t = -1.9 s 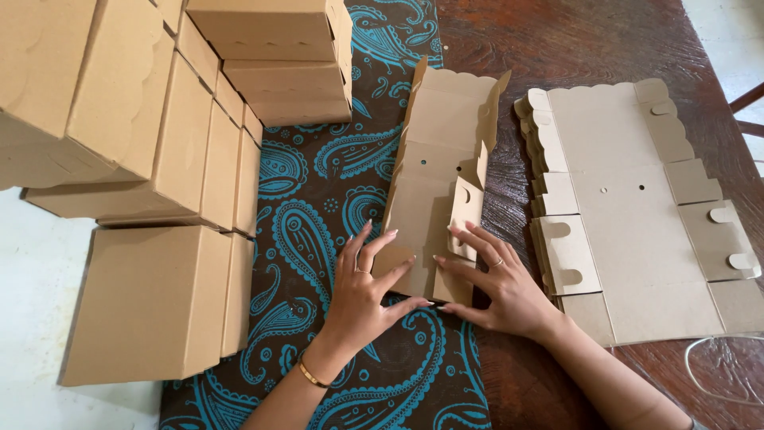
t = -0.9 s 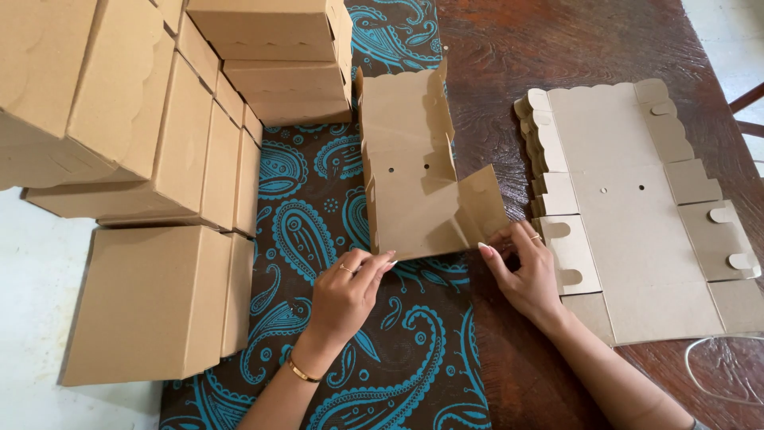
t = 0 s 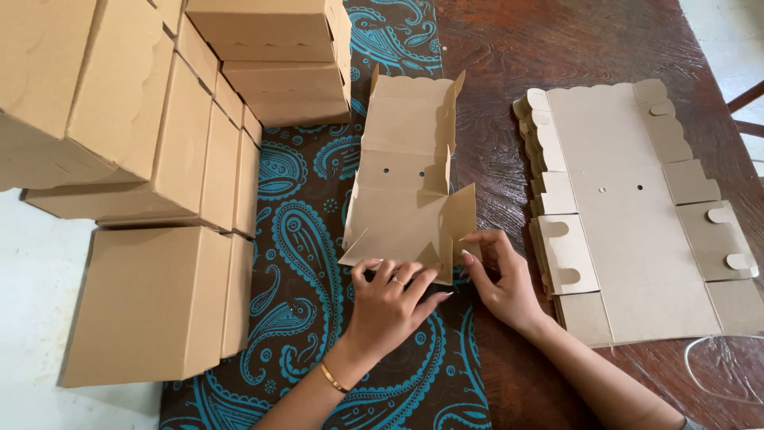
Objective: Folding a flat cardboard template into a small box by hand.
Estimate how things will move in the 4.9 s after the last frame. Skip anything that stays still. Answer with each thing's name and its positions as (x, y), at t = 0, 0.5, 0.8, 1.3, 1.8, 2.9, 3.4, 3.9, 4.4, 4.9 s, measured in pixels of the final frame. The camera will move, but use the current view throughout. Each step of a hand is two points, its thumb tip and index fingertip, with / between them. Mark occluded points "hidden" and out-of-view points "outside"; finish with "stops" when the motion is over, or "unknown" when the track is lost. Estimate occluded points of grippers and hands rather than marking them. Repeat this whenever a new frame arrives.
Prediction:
brown cardboard box template: (405, 179) (400, 158) (404, 141) (404, 144) (407, 147) (405, 157) (408, 159) (435, 166) (441, 166) (460, 138)
left hand: (444, 289)/(437, 271) (448, 216)/(444, 212) (443, 188)/(442, 172) (427, 185)/(430, 168) (431, 184)/(437, 173) (446, 192)/(446, 183) (457, 214)/(457, 208) (403, 210)/(379, 202) (404, 234)/(369, 232) (427, 174)/(420, 191)
right hand: (466, 258)/(466, 239) (471, 220)/(470, 207) (497, 194)/(475, 171) (470, 181)/(467, 184) (460, 181)/(459, 192) (457, 186)/(460, 191) (467, 211)/(457, 192) (533, 185)/(503, 186) (541, 183)/(517, 186) (481, 198)/(484, 191)

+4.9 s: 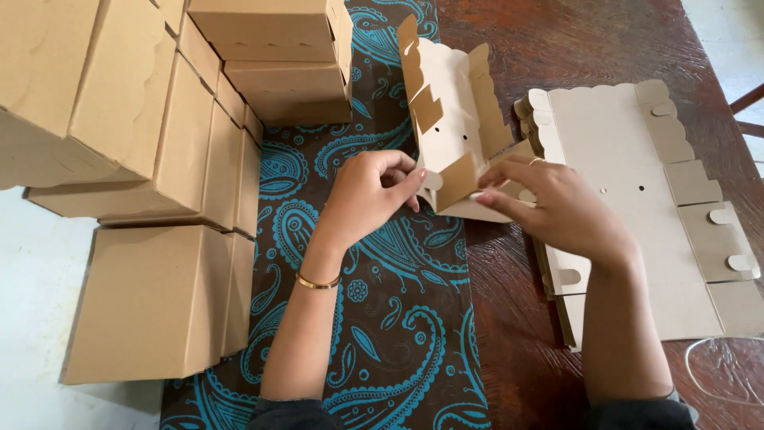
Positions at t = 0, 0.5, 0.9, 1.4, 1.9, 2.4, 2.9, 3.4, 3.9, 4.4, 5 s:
brown cardboard box template: (460, 137) (466, 132) (467, 132) (471, 129) (465, 138) (460, 156) (460, 162) (459, 162) (531, 186) (501, 162) (490, 150)
left hand: (427, 173)/(420, 190) (454, 175)/(453, 172) (460, 172)/(457, 168) (462, 175)/(459, 167) (455, 168)/(456, 182) (465, 185)/(442, 179) (437, 190)/(414, 195) (417, 167)/(410, 138) (489, 201)/(496, 161) (463, 173)/(456, 180) (464, 165)/(462, 174)
right hand: (481, 197)/(484, 190) (482, 186)/(475, 178) (477, 182)/(469, 172) (474, 184)/(469, 151) (475, 190)/(465, 168) (459, 212)/(458, 193) (465, 202)/(462, 199) (482, 154)/(477, 139) (546, 129)/(561, 107) (509, 147)/(507, 143) (480, 172)/(477, 155)

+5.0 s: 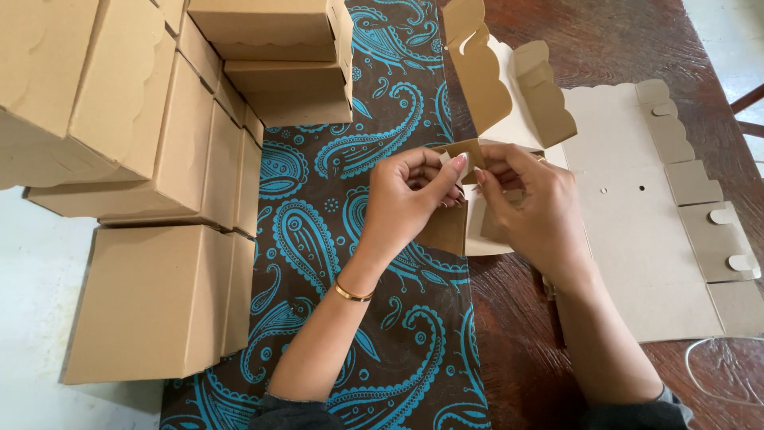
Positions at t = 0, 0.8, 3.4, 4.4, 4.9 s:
brown cardboard box template: (489, 149) (477, 161) (437, 192) (452, 174) (452, 156)
left hand: (463, 165)/(461, 174) (476, 170)/(448, 143) (462, 211)/(458, 197) (460, 171)/(459, 164) (474, 186)/(478, 159)
right hand: (480, 172)/(476, 155) (480, 188)/(468, 157) (616, 205)/(626, 181) (509, 177)/(518, 182) (508, 165)/(515, 178)

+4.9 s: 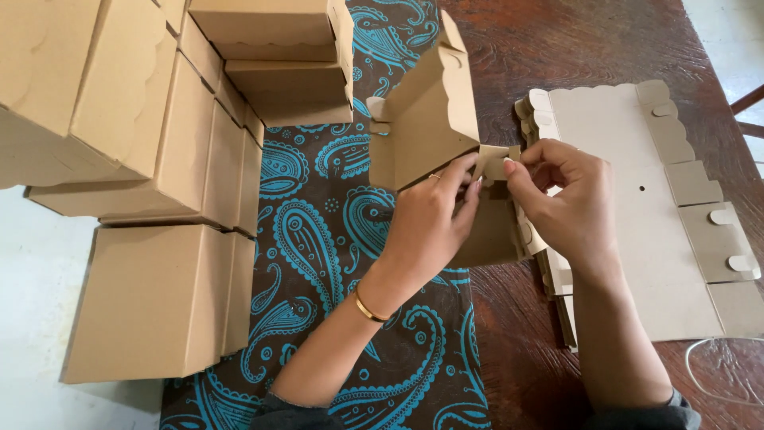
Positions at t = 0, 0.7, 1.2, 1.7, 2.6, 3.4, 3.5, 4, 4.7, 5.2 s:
brown cardboard box template: (454, 155) (447, 149) (447, 161) (459, 155) (453, 191) (451, 197) (459, 201) (483, 209) (491, 213) (498, 213)
left hand: (476, 185)/(479, 158) (474, 187)/(476, 155) (480, 200)/(484, 168) (481, 200)/(492, 187) (464, 167)/(427, 129) (422, 146)/(430, 136) (435, 153)/(441, 139) (472, 172)/(476, 166) (485, 185)/(487, 165) (490, 190)/(491, 173)
right hand: (509, 164)/(516, 177) (494, 158)/(514, 156) (485, 171)/(494, 156) (486, 168)/(499, 169) (501, 183)/(485, 138) (455, 221)/(493, 127) (474, 192)/(513, 135) (521, 169)/(534, 185) (510, 175)/(521, 179) (516, 185)/(527, 170)

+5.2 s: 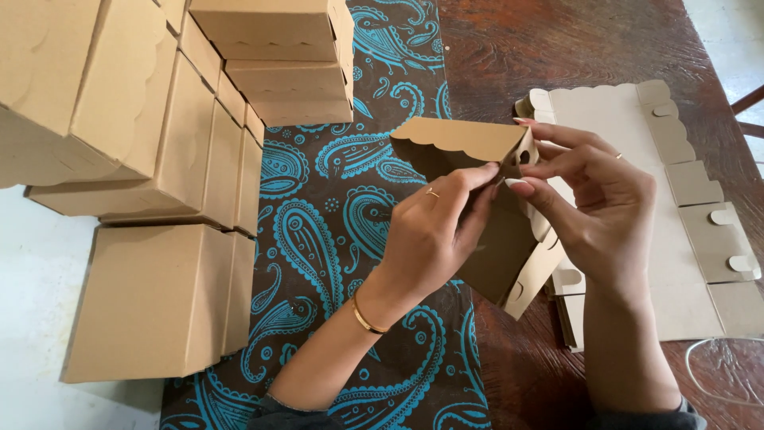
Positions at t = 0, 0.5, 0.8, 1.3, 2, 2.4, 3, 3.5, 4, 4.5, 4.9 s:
brown cardboard box template: (499, 213) (508, 197) (526, 198) (508, 203) (508, 221) (502, 217) (496, 212) (490, 205) (487, 193) (492, 193) (484, 191)
left hand: (490, 190)/(492, 173) (503, 190)/(516, 167) (456, 154)/(433, 101) (464, 162)/(448, 105) (478, 172)/(470, 175) (482, 171)/(468, 187) (485, 174)/(467, 190) (488, 176)/(470, 192) (484, 180)/(467, 191) (486, 181)/(487, 169) (487, 178)/(458, 143)
right hand: (517, 185)/(528, 170) (541, 155)/(545, 114) (629, 120)/(622, 100) (608, 100)/(644, 98) (528, 160)/(525, 164) (505, 175)/(499, 165) (499, 183)/(498, 164) (504, 182)/(495, 170) (504, 185)/(498, 171) (510, 180)/(517, 159) (504, 195)/(504, 165)

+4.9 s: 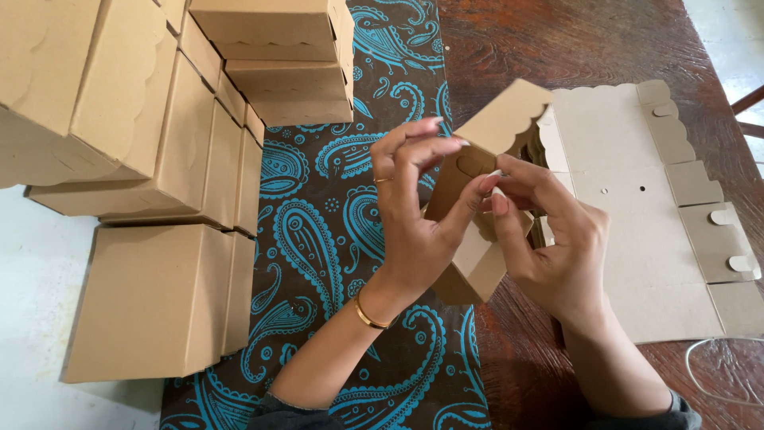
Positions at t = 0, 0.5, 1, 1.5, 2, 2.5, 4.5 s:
brown cardboard box template: (483, 191) (501, 181) (453, 137) (444, 137) (484, 149) (533, 113) (509, 18)
left hand: (486, 179)/(457, 144) (439, 152)/(444, 139) (365, 120)/(363, 92) (357, 122)/(353, 98) (394, 135)/(388, 100) (401, 141)/(406, 94) (370, 124)/(342, 59)
right hand: (503, 195)/(503, 165) (489, 205)/(492, 141) (566, 202)/(573, 106) (558, 292)/(553, 129) (567, 189)/(580, 105) (570, 186)/(607, 84) (558, 5)/outside

